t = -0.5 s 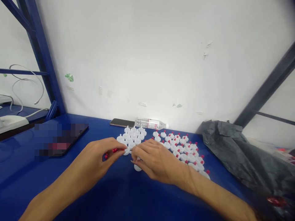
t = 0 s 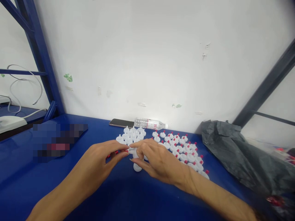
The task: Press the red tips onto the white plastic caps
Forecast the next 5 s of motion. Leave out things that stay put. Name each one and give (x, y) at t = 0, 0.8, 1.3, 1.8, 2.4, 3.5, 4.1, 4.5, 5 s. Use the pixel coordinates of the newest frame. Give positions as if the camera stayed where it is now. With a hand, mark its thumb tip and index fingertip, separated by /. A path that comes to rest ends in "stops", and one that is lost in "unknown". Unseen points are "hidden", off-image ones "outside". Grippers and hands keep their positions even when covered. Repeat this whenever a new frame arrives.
white plastic cap: (134, 152) hidden hidden (135, 149) (131, 152) (160, 127) (164, 136) (163, 136) hidden
small red tip: (127, 150) hidden hidden hidden hidden (154, 127) hidden hidden hidden
small red tip: hidden hidden hidden hidden hidden (123, 159) (123, 159) (121, 155) (117, 150)
left hand: (127, 152)/(130, 155) (122, 157)/(122, 170) (123, 160)/(123, 171) (128, 146)/(123, 164) (129, 156)/(126, 172) (117, 160)/(121, 156) (120, 160)/(122, 159) (122, 161)/(121, 165) (114, 149)/(115, 153)
right hand: (133, 161)/(137, 162) (133, 164)/(132, 174) (131, 167)/(129, 173) (130, 158)/(130, 142) (139, 158)/(124, 157) (154, 129)/(153, 128) (161, 135)/(164, 133) (160, 137)/(162, 134) (148, 136)/(147, 136)

